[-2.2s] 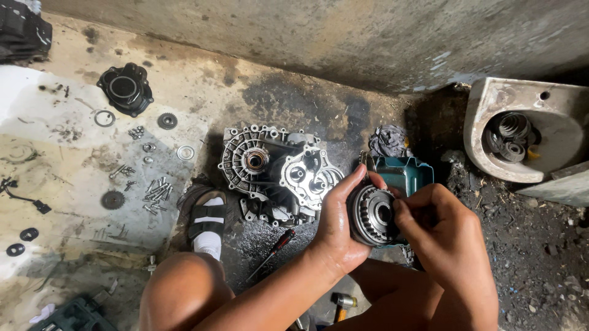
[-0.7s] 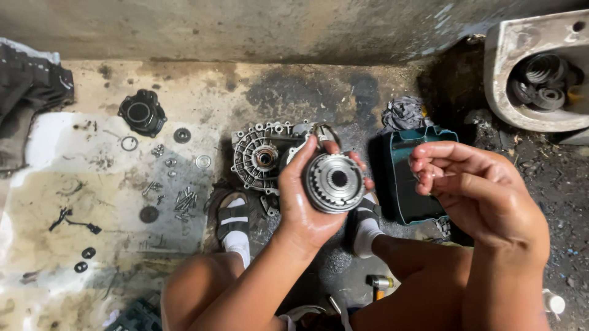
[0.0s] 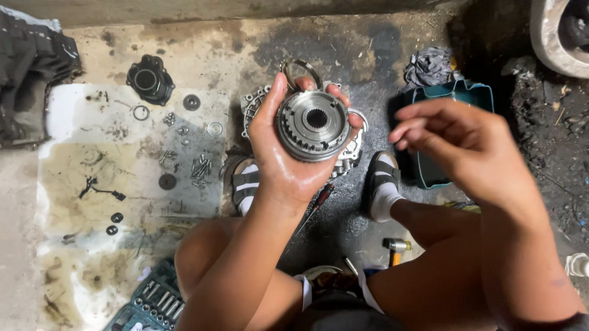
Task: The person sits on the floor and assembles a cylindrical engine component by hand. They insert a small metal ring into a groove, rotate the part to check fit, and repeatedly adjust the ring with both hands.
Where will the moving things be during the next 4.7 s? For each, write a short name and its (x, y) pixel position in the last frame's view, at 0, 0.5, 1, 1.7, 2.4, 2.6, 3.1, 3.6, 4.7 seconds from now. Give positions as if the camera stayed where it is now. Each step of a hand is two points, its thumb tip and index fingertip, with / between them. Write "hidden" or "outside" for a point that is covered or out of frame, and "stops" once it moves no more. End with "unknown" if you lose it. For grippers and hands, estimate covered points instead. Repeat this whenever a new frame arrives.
steel synchronizer hub and gear assembly: (313, 124) (288, 130) (285, 135) (281, 135) (278, 133) (275, 129) (272, 128) (235, 108) (215, 100)
brass synchronizer ring: (302, 77) (272, 83) (269, 89) (262, 89) (259, 87) (255, 83) hidden hidden (178, 49)
left hand: (277, 76)/(303, 88) (247, 84)/(274, 94) (247, 88)/(272, 99) (240, 88)/(264, 103) (236, 86)/(262, 104) (233, 86)/(259, 101) (236, 94)/(260, 100) (210, 82)/(225, 85) (193, 93)/(204, 99)
right hand: (417, 135)/(404, 118) (358, 137)/(347, 136) (368, 127)/(352, 133) (336, 159)/(336, 153) (343, 141)/(342, 132) (342, 144)/(343, 127) (351, 169)/(345, 169) (259, 181)/(265, 177) (263, 172)/(270, 165)

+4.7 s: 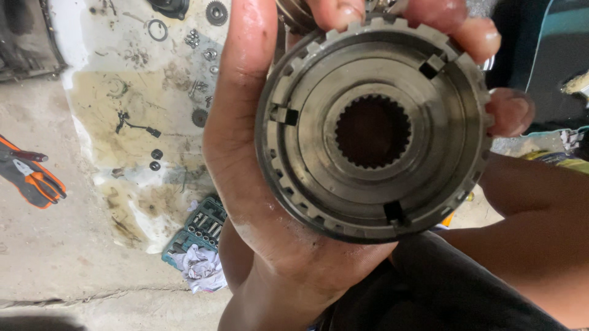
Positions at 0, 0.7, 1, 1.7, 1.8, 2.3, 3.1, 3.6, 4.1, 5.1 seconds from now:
steel synchronizer hub and gear assembly: (373, 131) (337, 135) (308, 141) (286, 163) (303, 145) (469, 158) outside outside outside outside
brass synchronizer ring: (299, 14) (267, 37) (239, 51) (250, 91) (268, 72) (473, 90) outside outside outside outside
left hand: (314, 100)/(364, 142) (280, 98)/(314, 151) (239, 76)/(264, 129) (219, 86)/(253, 120) (236, 63)/(272, 94) (434, 72)/(486, 103) outside outside outside outside
right hand: (333, 131)/(341, 122) (321, 133)/(331, 119) (301, 130)/(310, 114) (293, 144)/(296, 118) (302, 153)/(307, 137) outside outside outside outside outside

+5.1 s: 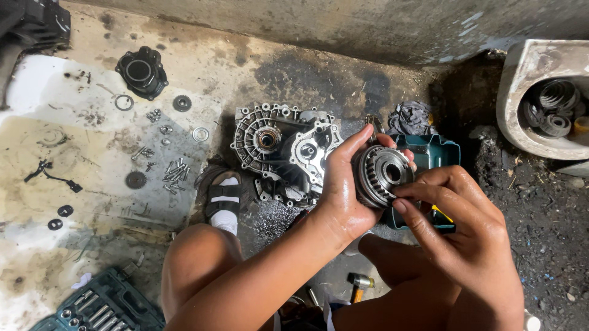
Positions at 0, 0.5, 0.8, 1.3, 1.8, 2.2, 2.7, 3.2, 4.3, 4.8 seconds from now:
steel synchronizer hub and gear assembly: (384, 176) (384, 173) (383, 177) (388, 178) (392, 181) (364, 193) (321, 181) (326, 187) (385, 185) (394, 195)
brass synchronizer ring: (375, 128) (379, 124) (385, 126) (392, 126) (402, 128) (380, 134) (329, 115) (332, 126) (395, 131) (403, 143)
thin wire spring ring: hidden hidden hidden hidden hidden hidden hidden hidden (459, 157) (516, 186)
left hand: (366, 124)/(382, 142) (368, 122)/(388, 140) (368, 124)/(388, 144) (372, 122)/(393, 146) (381, 122)/(403, 149) (347, 131)/(370, 165) (296, 110)/(324, 141) (304, 119)/(329, 148) (370, 129)/(394, 152) (383, 138)/(405, 159)
right hand: (399, 210)/(405, 193) (403, 210)/(406, 189) (428, 205)/(429, 186) (400, 228)/(400, 200) (449, 210)/(438, 199) (411, 123)/(407, 122) (351, 178)/(354, 170) (325, 177)/(342, 156) (474, 193)/(463, 188) (511, 220)/(539, 161)

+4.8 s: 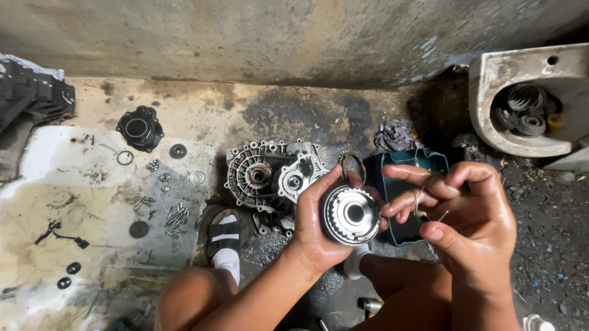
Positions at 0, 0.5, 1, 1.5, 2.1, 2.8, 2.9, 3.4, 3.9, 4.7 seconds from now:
steel synchronizer hub and gear assembly: (351, 215) (358, 217) (362, 218) (357, 220) (354, 224) (353, 225) (350, 225) (343, 225) (347, 228) (348, 241)
brass synchronizer ring: (352, 169) (358, 171) (362, 171) (357, 172) (352, 176) (352, 178) (349, 179) (344, 182) (348, 184) (358, 191)
thin wire spring ring: (429, 199) (410, 202) (382, 209) (368, 214) (362, 221) (361, 221) (358, 222) (353, 219) (393, 208) hidden
left hand: (335, 166)/(354, 182) (342, 169)/(360, 185) (347, 171)/(363, 182) (341, 172)/(362, 190) (338, 177)/(355, 194) (337, 180)/(353, 196) (334, 179)/(351, 194) (328, 183)/(344, 198) (330, 183)/(348, 200) (334, 191)/(353, 214)
right hand: (428, 229)/(445, 175) (402, 233)/(415, 172) (383, 242)/(395, 179) (360, 247)/(371, 194) (357, 248)/(372, 208) (353, 247)/(371, 206) (351, 245)/(372, 211) (345, 244)/(362, 216) (397, 237)/(393, 193) (460, 232)/(402, 190)

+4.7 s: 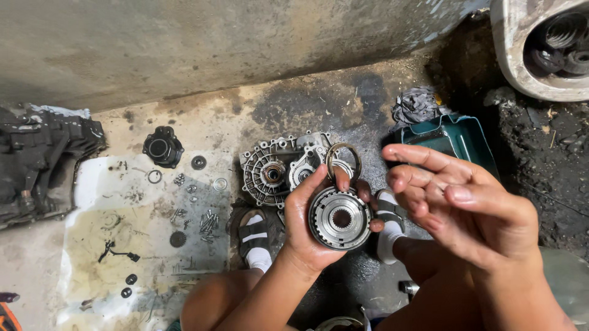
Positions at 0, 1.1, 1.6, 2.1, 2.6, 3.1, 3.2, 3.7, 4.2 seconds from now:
steel synchronizer hub and gear assembly: (340, 219) (341, 197) (369, 194) (377, 202) (378, 204) (380, 207) (379, 207) (380, 206) (367, 199)
brass synchronizer ring: (343, 163) (325, 156) (357, 151) (367, 156) (366, 160) (367, 162) (367, 162) (369, 159) (357, 148)
thin wire spring ring: hidden (404, 184) (387, 185) hidden hidden hidden hidden hidden (426, 179)
left hand: (319, 167)/(340, 188) (308, 155)/(330, 169) (342, 145)/(363, 162) (352, 147)/(379, 160) (351, 150)/(378, 164) (353, 154)/(382, 168) (353, 154)/(381, 167) (356, 152)/(379, 165) (347, 145)/(372, 159)
right hand: (458, 190)/(393, 153) (420, 162)/(414, 185) (379, 246)/(393, 176) (374, 244)/(386, 168) (379, 245)/(392, 167) (380, 250)/(394, 169) (380, 250)/(393, 168) (378, 252)/(393, 164) (404, 195)/(399, 173)

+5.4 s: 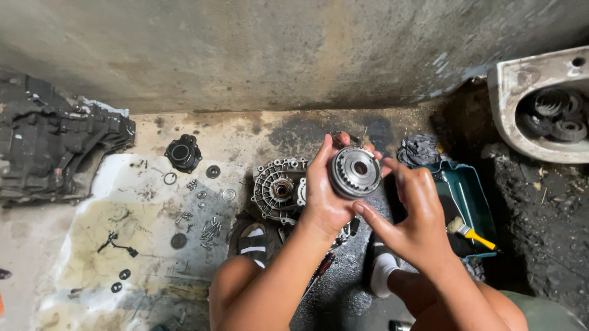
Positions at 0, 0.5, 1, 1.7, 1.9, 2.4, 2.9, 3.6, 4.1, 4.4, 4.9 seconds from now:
steel synchronizer hub and gear assembly: (355, 172) (381, 157) (483, 192) (464, 222) (451, 220) (441, 241) (426, 234) (490, 267) (451, 253) (418, 227) (428, 229)
brass synchronizer ring: (346, 141) (352, 123) (371, 142) (369, 166) (378, 176) hidden hidden (324, 195) (348, 184) (333, 185) (352, 200)
thin wire spring ring: hidden (418, 160) (454, 177) (557, 228) (511, 201) (484, 230) (447, 224) hidden hidden hidden hidden
left hand: (328, 136)/(345, 144) (340, 118)/(362, 132) (368, 159)/(433, 177) (358, 172)/(412, 201) (377, 167)/(420, 174) (400, 212)/(442, 206) (390, 200)/(426, 198) (345, 212)/(338, 204) (330, 171)/(349, 182) (308, 169)/(342, 172) (330, 193)/(356, 165)
right hand: (361, 206)/(389, 161) (379, 195)/(409, 142) (494, 275)/(573, 187) (442, 241)/(527, 206) (427, 226)/(496, 188) (429, 232)/(493, 226) (430, 240)/(457, 226) (493, 276)/(537, 277) (459, 253)/(486, 257) (435, 249)/(442, 231) (445, 246)/(462, 226)

